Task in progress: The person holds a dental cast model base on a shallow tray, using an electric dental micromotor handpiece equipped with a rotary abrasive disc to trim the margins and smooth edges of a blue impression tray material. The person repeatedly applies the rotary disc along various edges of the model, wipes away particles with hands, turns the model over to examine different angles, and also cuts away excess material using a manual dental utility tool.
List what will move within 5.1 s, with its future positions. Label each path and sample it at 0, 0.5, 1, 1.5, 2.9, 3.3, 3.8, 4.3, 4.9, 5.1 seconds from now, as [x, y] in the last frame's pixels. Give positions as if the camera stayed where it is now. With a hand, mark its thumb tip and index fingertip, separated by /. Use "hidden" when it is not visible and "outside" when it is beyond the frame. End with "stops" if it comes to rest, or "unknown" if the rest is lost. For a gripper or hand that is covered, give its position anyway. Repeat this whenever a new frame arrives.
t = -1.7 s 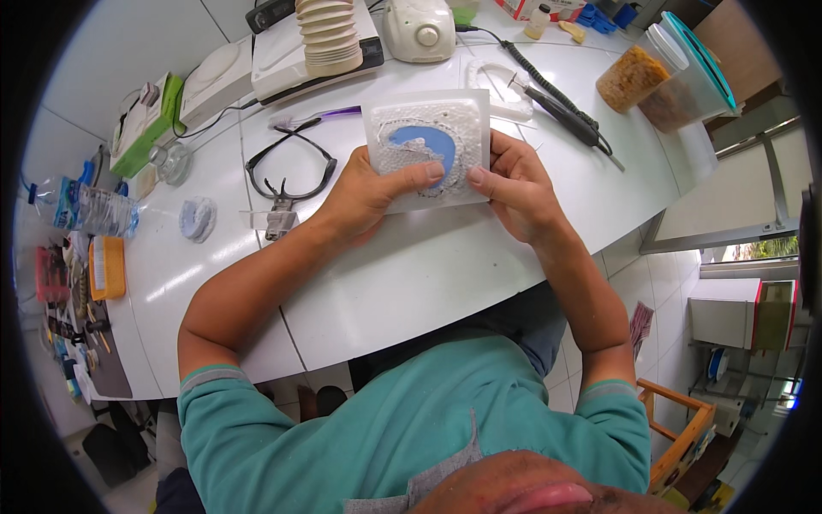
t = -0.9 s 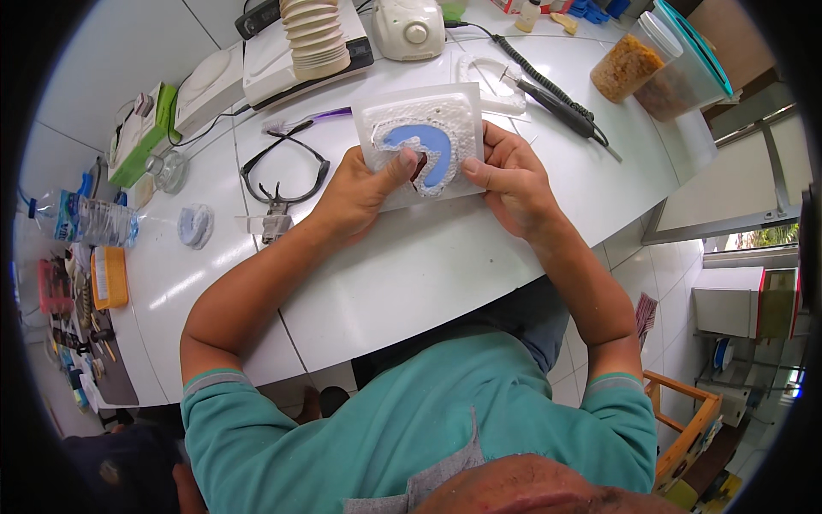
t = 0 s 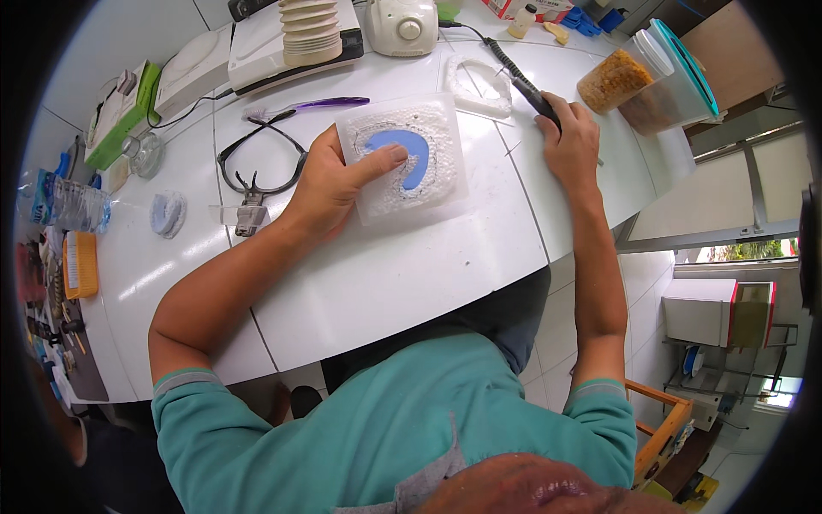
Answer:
white plastic tray with blue dental cast: [403, 158] [401, 163] [400, 163] [401, 164] [403, 158] [403, 159] [403, 158] [410, 166] [419, 134] [422, 138]
black rotary handpiece with abrasive disc: [541, 105] [514, 180] [506, 179] [504, 178] [512, 176] [510, 177] [509, 177] [526, 175] [507, 82] [513, 89]
left hand: [401, 155]/[398, 130] [403, 154]/[397, 135] [403, 153]/[396, 135] [402, 154]/[396, 137] [401, 146]/[394, 132] [401, 145]/[394, 132] [402, 147]/[396, 133] [405, 161]/[401, 136] [405, 175]/[405, 106] [402, 180]/[404, 107]
right hand: [544, 119]/[549, 97] [490, 189]/[490, 153] [482, 190]/[478, 155] [480, 190]/[477, 154] [484, 188]/[481, 154] [483, 189]/[481, 153] [483, 188]/[480, 152] [497, 179]/[508, 141] [457, 84]/[459, 82] [460, 85]/[456, 78]

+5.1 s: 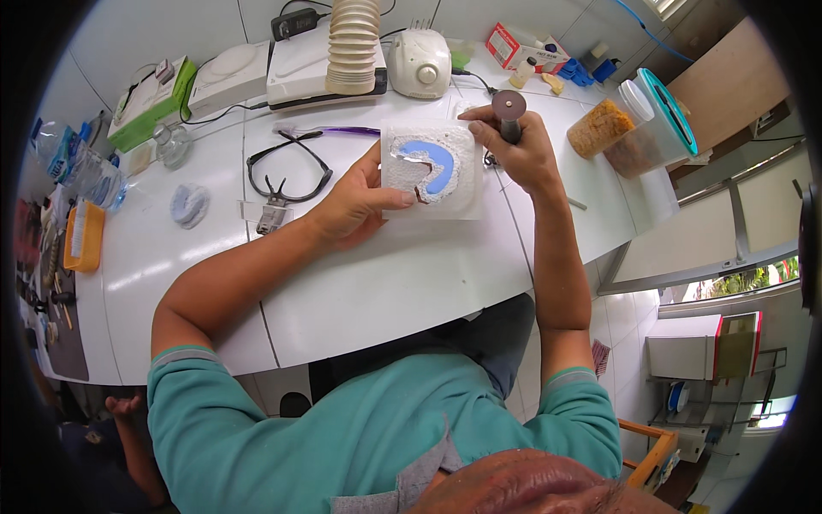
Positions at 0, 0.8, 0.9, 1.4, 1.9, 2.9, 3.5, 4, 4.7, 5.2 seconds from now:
white plastic tray with blue dental cast: [432, 168] [426, 174] [427, 175] [432, 169] [415, 181] [420, 191] [419, 224] stops
black rotary handpiece with abrasive disc: [511, 132] [506, 139] [506, 141] [523, 145] [507, 159] [522, 163] [501, 172] [494, 178] stops
left hand: [414, 200]/[419, 141] [431, 207]/[399, 127] [431, 216]/[407, 134] [421, 194]/[411, 148] [415, 190]/[419, 170] [425, 195]/[414, 162] [427, 227]/[427, 206] stops
right hand: [467, 126]/[464, 120] [472, 132]/[470, 128] [471, 132]/[468, 129] [477, 128]/[472, 122] [458, 140]/[453, 130] [496, 165]/[488, 145] [469, 191]/[501, 168] [459, 202]/[491, 174] stops

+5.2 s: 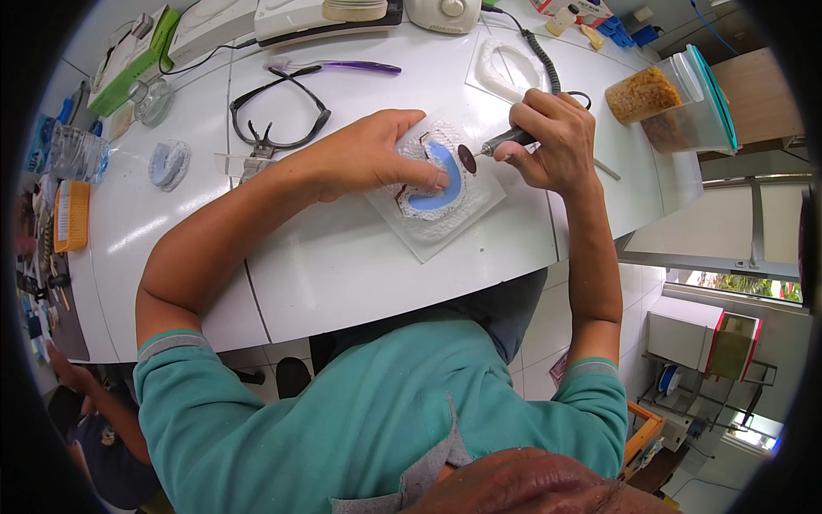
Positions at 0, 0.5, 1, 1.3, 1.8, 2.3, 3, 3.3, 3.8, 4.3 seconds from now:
white plastic tray with blue dental cast: [434, 181] [435, 181] [438, 180] [442, 155] [444, 141] [442, 135] [439, 128] [442, 135] [447, 133] [448, 137]
black rotary handpiece with abrasive disc: [527, 134] [526, 134] [594, 93] [585, 81] [561, 88] [555, 91] [565, 98] stops
left hand: [446, 190]/[445, 152] [447, 189]/[446, 152] [447, 184]/[448, 154] [447, 162]/[446, 126] [437, 150]/[436, 103] unknown
right hand: [482, 164]/[521, 128] [480, 162]/[520, 128] [584, 75]/[583, 89] [584, 83]/[589, 73] [556, 93]/[554, 78] [548, 99]/[550, 81] [462, 173]/[490, 135] [451, 185]/[478, 130] [466, 177]/[491, 133] [483, 158]/[495, 128]

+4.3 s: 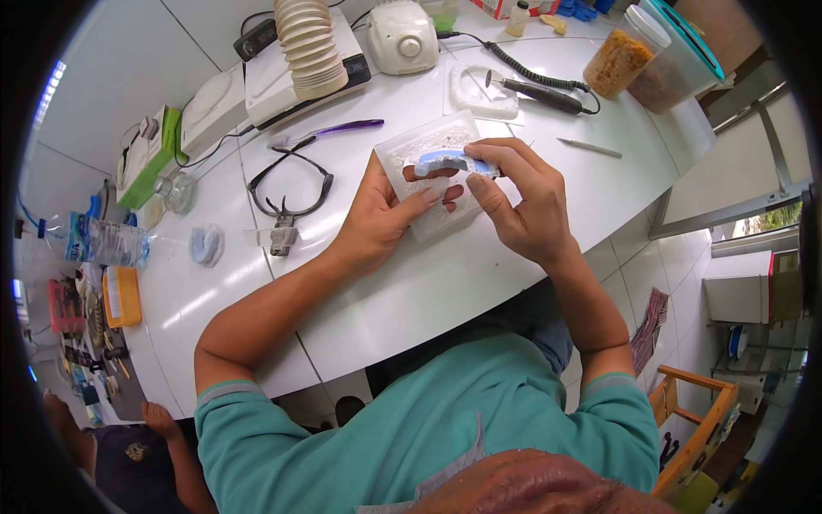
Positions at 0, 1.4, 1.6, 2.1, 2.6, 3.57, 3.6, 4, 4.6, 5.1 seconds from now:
white plastic tray with blue dental cast: [437, 171] [443, 172] [439, 172] [431, 176] [432, 178] [493, 173] [491, 175] [488, 190] [488, 187] [478, 190]
left hand: [435, 190]/[426, 151] [436, 206]/[428, 143] [430, 198]/[426, 141] [418, 174]/[416, 138] [417, 178]/[418, 139] [494, 235]/[491, 143] [494, 231]/[491, 142] [483, 221]/[483, 149] [481, 219]/[483, 151] [478, 213]/[475, 148]
right hand: [471, 181]/[474, 150] [478, 199]/[473, 171] [477, 203]/[466, 179] [463, 208]/[452, 180] [462, 213]/[452, 184] [522, 183]/[524, 169] [521, 187]/[523, 173] [514, 202]/[524, 184] [513, 204]/[524, 181] [564, 169]/[571, 146]

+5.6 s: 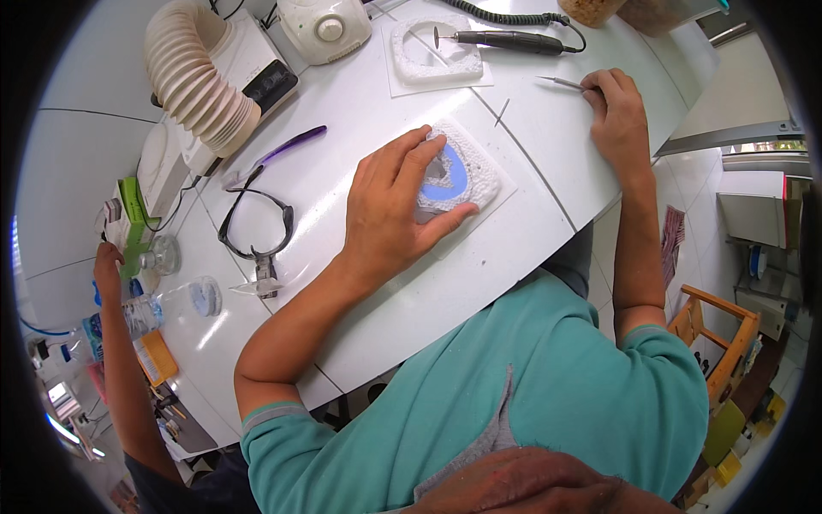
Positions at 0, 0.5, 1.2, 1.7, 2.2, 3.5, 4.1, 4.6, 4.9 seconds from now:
white plastic tray with blue dental cast: [452, 176] [460, 182] [458, 181] [458, 181] [457, 180] [460, 188] [461, 196] stops
silver craft knife: [574, 85] [575, 164] [557, 190] [555, 198] [554, 193] [546, 206] [525, 232] [511, 253] [510, 252]
left hand: [466, 209]/[440, 141] [464, 218]/[448, 148] [462, 218]/[453, 147] [460, 219]/[453, 148] [459, 217]/[455, 146] [463, 222]/[452, 153] [472, 231]/[447, 167] stops
right hand: [592, 92]/[587, 79] [576, 169]/[561, 147] [525, 182]/[521, 167] [515, 186]/[519, 178] [515, 182]/[516, 177] [504, 192]/[511, 183] [487, 222]/[492, 199] [488, 238]/[486, 212] [488, 236]/[486, 213]

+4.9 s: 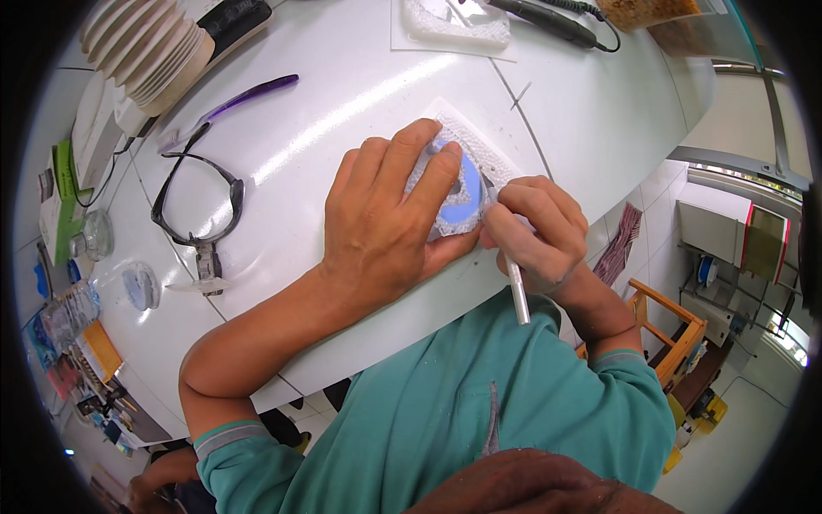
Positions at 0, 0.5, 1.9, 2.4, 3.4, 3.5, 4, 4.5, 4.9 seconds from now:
white plastic tray with blue dental cast: [461, 181] [459, 181] [464, 182] [455, 164] [466, 161] [467, 166] [454, 174] [456, 168] [447, 165]
silver craft knife: [509, 257] [514, 245] [584, 186] [549, 109] [559, 115] stops
left hand: [457, 225]/[452, 151] [461, 219]/[452, 147] [461, 216]/[455, 140] [446, 200]/[445, 118] [462, 234]/[455, 125] [464, 236]/[456, 127] [478, 252]/[434, 144] [468, 228]/[433, 129] [445, 208]/[429, 123]
right hand: [483, 233]/[490, 210] [482, 218]/[492, 202] [559, 173]/[559, 151] [553, 127]/[532, 74] [499, 174]/[477, 139] [499, 175]/[473, 141] [485, 176]/[450, 149] [495, 166]/[457, 147] [486, 164]/[452, 140]

